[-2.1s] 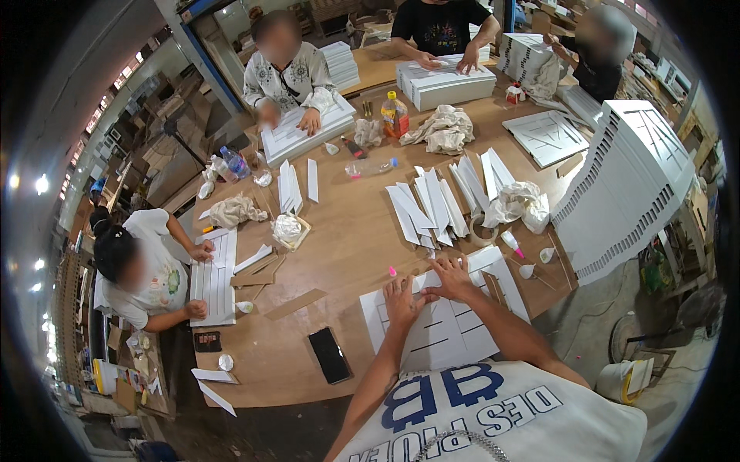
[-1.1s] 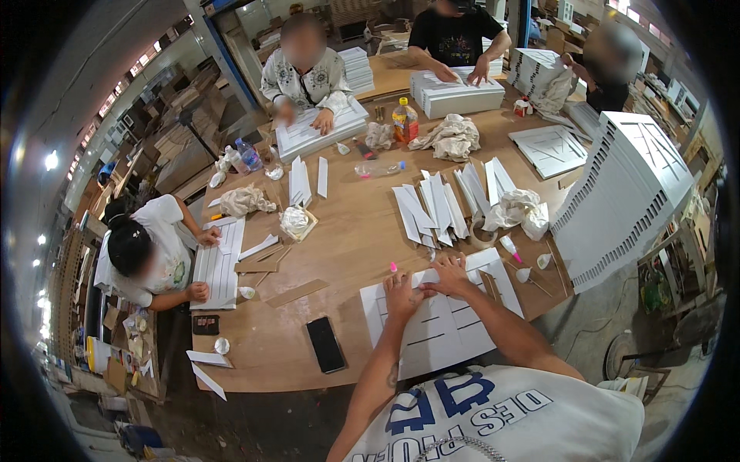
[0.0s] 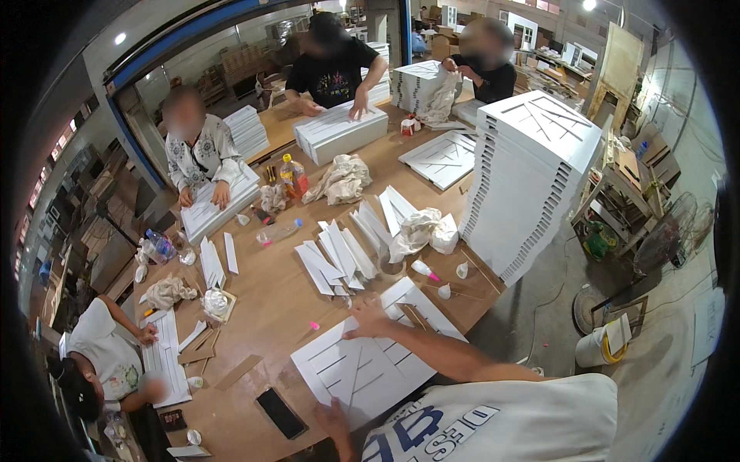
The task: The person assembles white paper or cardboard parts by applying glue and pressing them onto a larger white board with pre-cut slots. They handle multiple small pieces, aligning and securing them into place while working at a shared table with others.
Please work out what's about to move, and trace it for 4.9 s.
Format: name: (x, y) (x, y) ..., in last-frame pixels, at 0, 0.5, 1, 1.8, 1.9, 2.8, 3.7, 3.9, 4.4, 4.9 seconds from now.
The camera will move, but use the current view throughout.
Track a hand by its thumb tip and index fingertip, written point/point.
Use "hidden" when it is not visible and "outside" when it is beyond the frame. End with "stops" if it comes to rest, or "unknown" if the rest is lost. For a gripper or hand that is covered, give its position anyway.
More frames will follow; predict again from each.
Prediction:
left hand: (336, 400)/(326, 399) (341, 393)/(327, 394) (196, 186)/(183, 187) (199, 177)/(190, 182) (195, 171)/(182, 178) (375, 421)/(333, 403) (352, 407)/(322, 408) (349, 407)/(337, 409) (339, 408)/(336, 421) (347, 405)/(342, 419)
right hand: (343, 339)/(351, 312) (346, 336)/(349, 307) (343, 334)/(349, 306) (353, 338)/(355, 313) (350, 337)/(352, 312) (353, 326)/(357, 302) (379, 308)/(383, 284) (453, 309)/(455, 306) (455, 325)/(457, 334) (453, 323)/(457, 333)

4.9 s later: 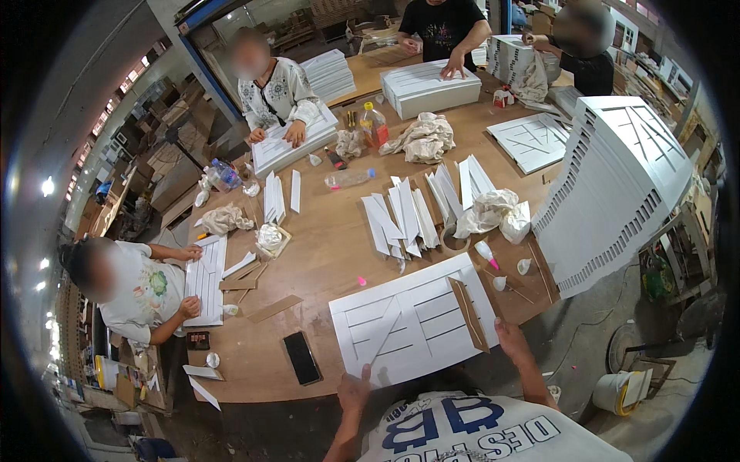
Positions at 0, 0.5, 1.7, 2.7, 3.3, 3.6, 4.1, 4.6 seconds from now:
left hand: (367, 368)/(357, 380) (365, 365)/(355, 365) (336, 308)/(330, 322) (355, 388)/(355, 386) (334, 393)/(350, 393) (379, 319)/(372, 305) (458, 257)/(440, 272) (411, 274)/(402, 283)
right hand: (496, 319)/(497, 330) (499, 316)/(494, 323) (461, 261)/(466, 268) (504, 325)/(499, 334) (513, 338)/(500, 342) (513, 344)/(497, 343) (508, 341)/(487, 345) (456, 399)/(455, 397)

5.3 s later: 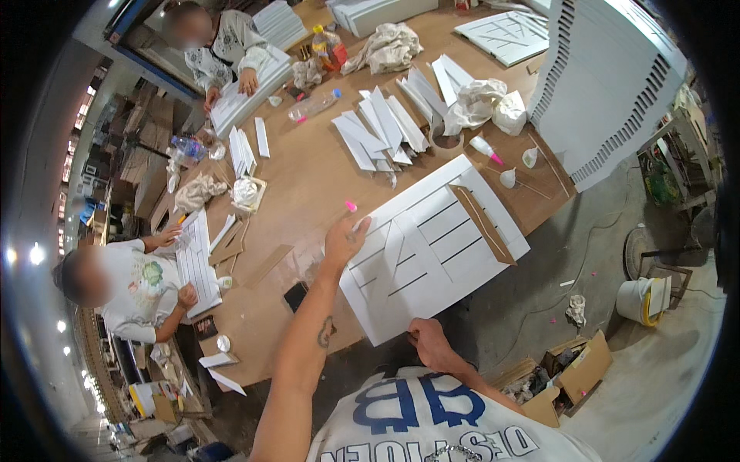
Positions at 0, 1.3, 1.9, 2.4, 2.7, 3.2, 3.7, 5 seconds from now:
left hand: (368, 220)/(360, 225) (417, 267)/(413, 260) (392, 280)/(389, 272) (398, 291)/(391, 277) (412, 243)/(395, 220) (415, 244)/(397, 220) (418, 246)/(398, 222) (443, 297)/(440, 278)
right hand: (408, 331)/(414, 334) (492, 270)/(511, 241) (500, 257)/(516, 228) (470, 290)/(476, 258) (447, 312)/(445, 279) (456, 304)/(449, 283) (453, 300)/(448, 287) (408, 328)/(410, 317)

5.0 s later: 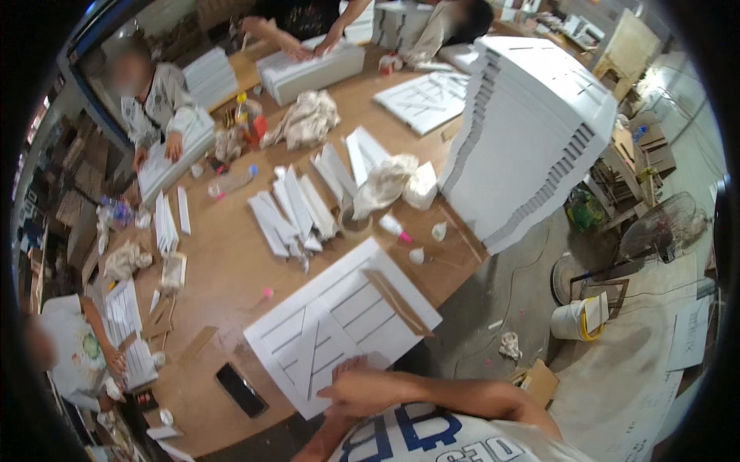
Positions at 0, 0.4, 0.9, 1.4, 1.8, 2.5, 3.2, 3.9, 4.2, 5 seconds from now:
left hand: (365, 368)/(360, 351) (334, 333)/(314, 314) (342, 324)/(304, 316) (328, 308)/(300, 316) (324, 302)/(306, 311) (328, 324)/(307, 328) (315, 314)/(287, 292) (325, 311)/(291, 293) (323, 302)/(284, 285) (149, 357)/(155, 356)
right hand: (333, 407)/(333, 397) (377, 390)/(365, 367) (403, 355)/(399, 342) (431, 319)/(427, 312) (433, 327)/(427, 320) (468, 312)/(463, 308) (335, 311)/(326, 266) (331, 301)/(329, 267) (332, 296)/(340, 256) (331, 292)/(333, 264)

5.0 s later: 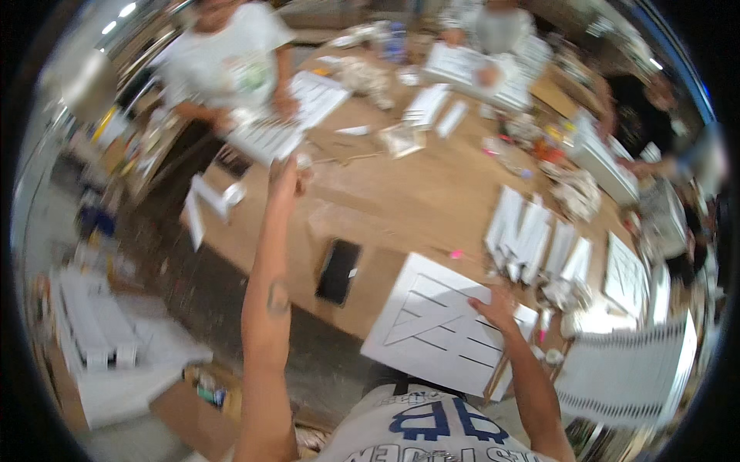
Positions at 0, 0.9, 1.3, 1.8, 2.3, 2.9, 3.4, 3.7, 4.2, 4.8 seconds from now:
small white glue bottle with thin nozzle: (538, 353) (538, 353) (538, 353) (538, 353) (538, 353) (538, 353) (539, 366) (500, 359) (483, 332) (483, 332)
left hand: (290, 159)/(291, 163) (453, 307)/(447, 267) (450, 305)/(444, 267) (448, 299)/(440, 261) (467, 323)/(463, 302) (496, 366)/(485, 347) (443, 286)/(436, 281) (432, 246)/(425, 243) (419, 236)/(407, 239) (423, 238)/(408, 239)
right hand: (467, 302)/(484, 287) (457, 311)/(485, 289) (457, 309)/(484, 291) (559, 192)/(564, 189) (559, 320)/(555, 329) (519, 360)/(525, 358) (534, 367)/(534, 363) (500, 359)/(497, 354) (479, 334)/(486, 330) (476, 341)/(485, 333)

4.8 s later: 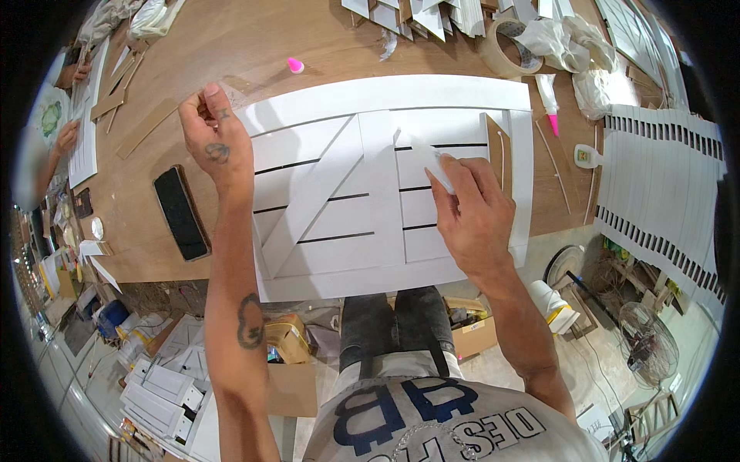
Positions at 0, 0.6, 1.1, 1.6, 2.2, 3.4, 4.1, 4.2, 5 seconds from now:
white strip with brown back: (499, 156) (499, 156) (485, 188) (474, 181) (325, 242) (346, 208) (462, 220) (469, 222) (458, 176)
small white glue bottle with thin nozzle: (435, 165) (505, 203) (568, 262) (550, 267) (516, 272) (537, 190) (558, 191) stops
left hand: (215, 83)/(216, 98) (229, 82)/(222, 93) (499, 225)/(469, 175) (477, 225)/(449, 177) (336, 278)/(288, 235) (360, 233)/(330, 192) (472, 261)/(471, 211) (480, 262)/(478, 212) (411, 135)/(347, 79)
right hand: (432, 186)/(440, 165) (496, 211)/(499, 194) (561, 270)/(558, 253) (540, 273)/(538, 260) (505, 281)/(515, 273) (527, 197)/(532, 189) (539, 260)/(549, 248) (532, 268)/(545, 253) (488, 221)/(494, 198)

